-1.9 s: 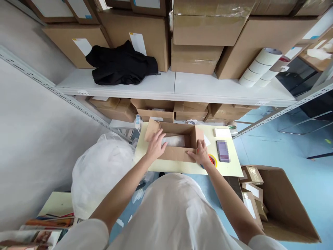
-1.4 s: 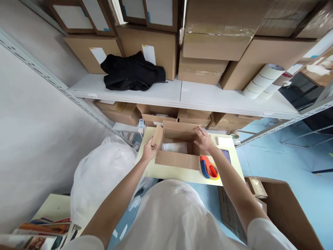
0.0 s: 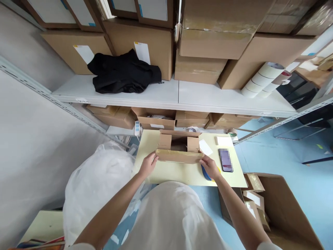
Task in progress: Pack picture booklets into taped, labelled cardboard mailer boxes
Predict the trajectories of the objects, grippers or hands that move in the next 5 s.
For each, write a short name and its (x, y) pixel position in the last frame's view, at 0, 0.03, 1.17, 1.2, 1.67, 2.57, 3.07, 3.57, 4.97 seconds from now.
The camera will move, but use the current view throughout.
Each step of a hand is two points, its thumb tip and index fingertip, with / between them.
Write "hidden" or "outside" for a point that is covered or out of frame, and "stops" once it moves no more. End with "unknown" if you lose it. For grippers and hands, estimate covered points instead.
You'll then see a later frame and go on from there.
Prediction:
small cardboard mailer box: (179, 147) (179, 148) (182, 153) (181, 154) (181, 153) (179, 156) (176, 157) (177, 157) (179, 156)
orange and blue tape dispenser: (209, 174) (209, 174) (209, 174) (209, 174) (212, 167) (196, 149) (194, 150) (193, 153) (199, 153)
left hand: (158, 158)/(160, 154) (158, 158)/(160, 154) (176, 165)/(172, 146) (177, 166)/(172, 146) (176, 166)/(170, 147) (174, 170)/(170, 151) (179, 148)/(176, 143) (175, 150)/(175, 155) (166, 172)/(172, 144)
right hand: (200, 161)/(196, 157) (200, 161)/(197, 157) (194, 153)/(193, 147) (194, 153)/(193, 147) (208, 172)/(208, 169) (202, 142)/(209, 150) (198, 144)/(204, 151) (198, 149)/(207, 154) (201, 149)/(211, 155)

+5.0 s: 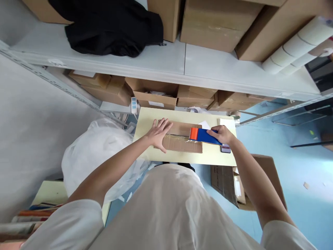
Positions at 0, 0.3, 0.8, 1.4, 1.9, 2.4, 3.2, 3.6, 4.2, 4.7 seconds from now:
small cardboard mailer box: (180, 137) (181, 137) (179, 137) (181, 136) (179, 137) (178, 136) (179, 136) (176, 137) (172, 132) (179, 131)
orange and blue tape dispenser: (204, 136) (217, 139) (214, 139) (224, 142) (215, 140) (212, 146) (212, 151) (212, 151) (212, 151) (212, 148)
left hand: (166, 152)/(173, 125) (165, 151)/(172, 125) (186, 155)/(185, 129) (203, 155)/(203, 132) (205, 154)/(203, 143) (172, 136)/(164, 123) (165, 145)/(162, 134) (161, 128)/(157, 126) (159, 130)/(154, 123) (191, 142)/(194, 126)
right hand: (206, 131)/(215, 138) (217, 135)/(224, 141) (214, 136)/(221, 141) (222, 139)/(228, 144) (211, 139)/(215, 143) (208, 154)/(209, 150) (195, 148)/(199, 137) unknown

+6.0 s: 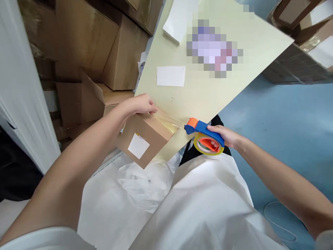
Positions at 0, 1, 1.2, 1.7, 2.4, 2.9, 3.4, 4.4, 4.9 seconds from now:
small cardboard mailer box: (146, 138) (144, 142) (144, 143) (140, 129) (141, 129) (145, 130) (139, 134) (141, 133) (141, 130)
orange and blue tape dispenser: (206, 137) (185, 153) (178, 146) (160, 98) (166, 107) (192, 150) (162, 99) (171, 110) (153, 96)
right hand: (203, 127)/(203, 136) (187, 145)/(184, 151) (181, 137)/(177, 143) (155, 83)/(159, 94) (176, 116)/(165, 95) (201, 156)/(194, 136) (167, 100)/(154, 92) (176, 119)/(168, 99) (156, 104)/(145, 92)

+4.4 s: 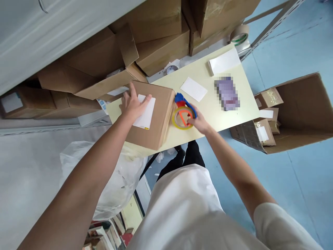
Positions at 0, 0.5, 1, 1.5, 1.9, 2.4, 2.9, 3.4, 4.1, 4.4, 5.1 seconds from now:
small cardboard mailer box: (147, 115) (147, 113) (147, 115) (141, 110) (137, 109) (137, 108) (136, 111) (143, 119) (144, 121) (144, 121) (155, 127)
orange and blue tape dispenser: (184, 112) (175, 94) (188, 150) (182, 101) (178, 96) (187, 138) (191, 138) (170, 1) outside outside outside
left hand: (150, 100)/(131, 81) (156, 101)/(144, 77) (156, 101)/(144, 77) (138, 110)/(116, 95) (163, 107)/(152, 82) (163, 105)/(150, 84) (161, 104)/(149, 83) (139, 114)/(127, 101) (132, 144)/(116, 137) (141, 150)/(127, 137) (122, 137)/(131, 141)
right hand: (187, 121)/(187, 104) (179, 101)/(173, 87) (192, 158)/(190, 138) (187, 109)/(183, 93) (183, 103)/(177, 88) (195, 144)/(186, 127) (199, 144)/(189, 129) unknown

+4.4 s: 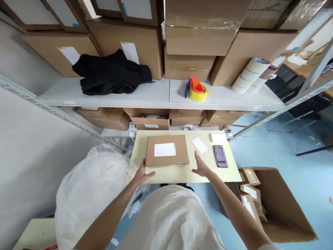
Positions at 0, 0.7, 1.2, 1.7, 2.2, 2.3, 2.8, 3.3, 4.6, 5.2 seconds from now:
small cardboard mailer box: (167, 151) (171, 157) (173, 154) stops
white adhesive label: (199, 145) (199, 145) (199, 145) (199, 145) (197, 144) (199, 142) (201, 142) (205, 145) (217, 135) (207, 131)
left hand: (154, 171)/(147, 157) (152, 154)/(153, 160) (155, 154)/(152, 145) (178, 153)/(178, 145) (185, 152)/(185, 147) (185, 152)/(185, 147) (185, 153)/(185, 147) (203, 140)/(202, 132) (206, 131)/(205, 132) (199, 137)/(196, 137)
right hand: (192, 167)/(194, 149) (192, 156)/(189, 157) (194, 152)/(191, 152) (201, 154)/(200, 149) (201, 152)/(199, 148) (202, 151)/(200, 146) (208, 146)/(209, 146) (208, 143)/(213, 148) (222, 137)/(220, 140) (199, 141)/(197, 133)

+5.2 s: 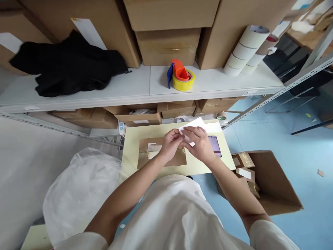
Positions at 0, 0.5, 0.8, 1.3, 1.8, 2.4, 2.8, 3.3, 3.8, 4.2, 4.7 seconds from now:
white adhesive label: (194, 127) (158, 146) (146, 158) (147, 160) (152, 161) (166, 161) (159, 159) (173, 139) (189, 147) (170, 154) (159, 159)
label backing paper: hidden hidden hidden hidden hidden (156, 148) (134, 168) (140, 139) (135, 110) hidden hidden
left hand: (184, 136)/(181, 136) (159, 157)/(161, 157) (157, 165)/(161, 162) (156, 170)/(161, 169) (161, 171)/(164, 172) (159, 164)/(160, 167) (120, 170)/(123, 174) (120, 141)/(122, 144) (132, 112)/(134, 108) (165, 163)/(163, 155) (146, 161)/(145, 162)
right hand: (184, 141)/(182, 131) (161, 165)/(157, 158) (158, 168)/(153, 165) (160, 173)/(155, 168) (163, 176)/(158, 171) (175, 160)/(174, 160) (172, 154)/(173, 154) (192, 145)/(192, 145) (201, 159)/(201, 158) (176, 153)/(175, 153) (177, 157)/(181, 148)

